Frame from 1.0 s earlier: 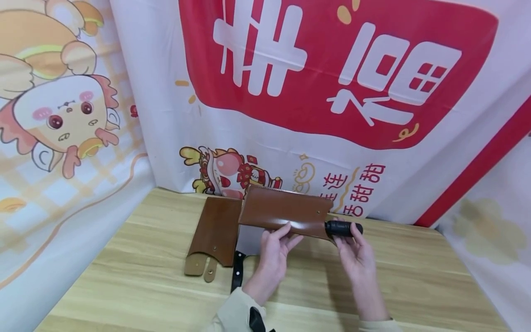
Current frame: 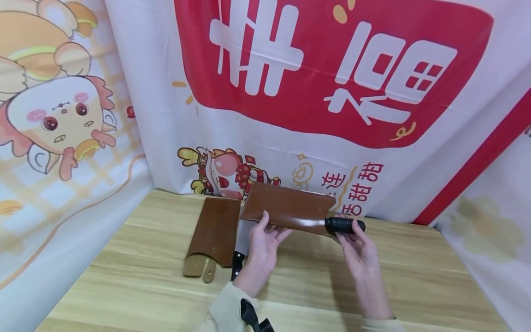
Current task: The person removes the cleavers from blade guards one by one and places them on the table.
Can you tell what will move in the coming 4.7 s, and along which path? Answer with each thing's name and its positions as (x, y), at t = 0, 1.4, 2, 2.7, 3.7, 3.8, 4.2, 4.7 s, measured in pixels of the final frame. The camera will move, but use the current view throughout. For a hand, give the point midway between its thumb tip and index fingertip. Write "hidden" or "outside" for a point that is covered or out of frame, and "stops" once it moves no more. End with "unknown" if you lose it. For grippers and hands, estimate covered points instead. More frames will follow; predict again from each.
black cleaver: (339, 225) (356, 228) (357, 225) (333, 215) (331, 213) (331, 213) (338, 210) (350, 208)
brown leather blade guard: (288, 208) (307, 216) (305, 205) (279, 205) (270, 200) (269, 200) (255, 195) (249, 193)
left hand: (264, 209) (236, 198) (258, 204) (251, 205) (242, 200) (242, 200) (226, 194) (220, 194)
right hand: (348, 219) (367, 221) (366, 222) (365, 220) (363, 222) (364, 221) (379, 222) (396, 224)

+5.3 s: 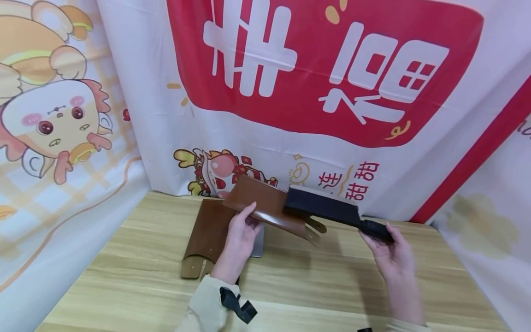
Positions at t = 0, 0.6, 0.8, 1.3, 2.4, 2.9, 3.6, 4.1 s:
black cleaver: (334, 210) (311, 213) (303, 215) (299, 224) (335, 213) (344, 214) (343, 219) (332, 228)
brown leather blade guard: (267, 204) (251, 201) (246, 194) (246, 193) (275, 208) (286, 223) (293, 236) (289, 240)
left hand: (250, 203) (236, 198) (235, 196) (237, 194) (248, 197) (263, 211) (273, 218) (270, 221)
right hand: (378, 220) (355, 223) (342, 237) (321, 255) (336, 244) (343, 238) (335, 236) (323, 246)

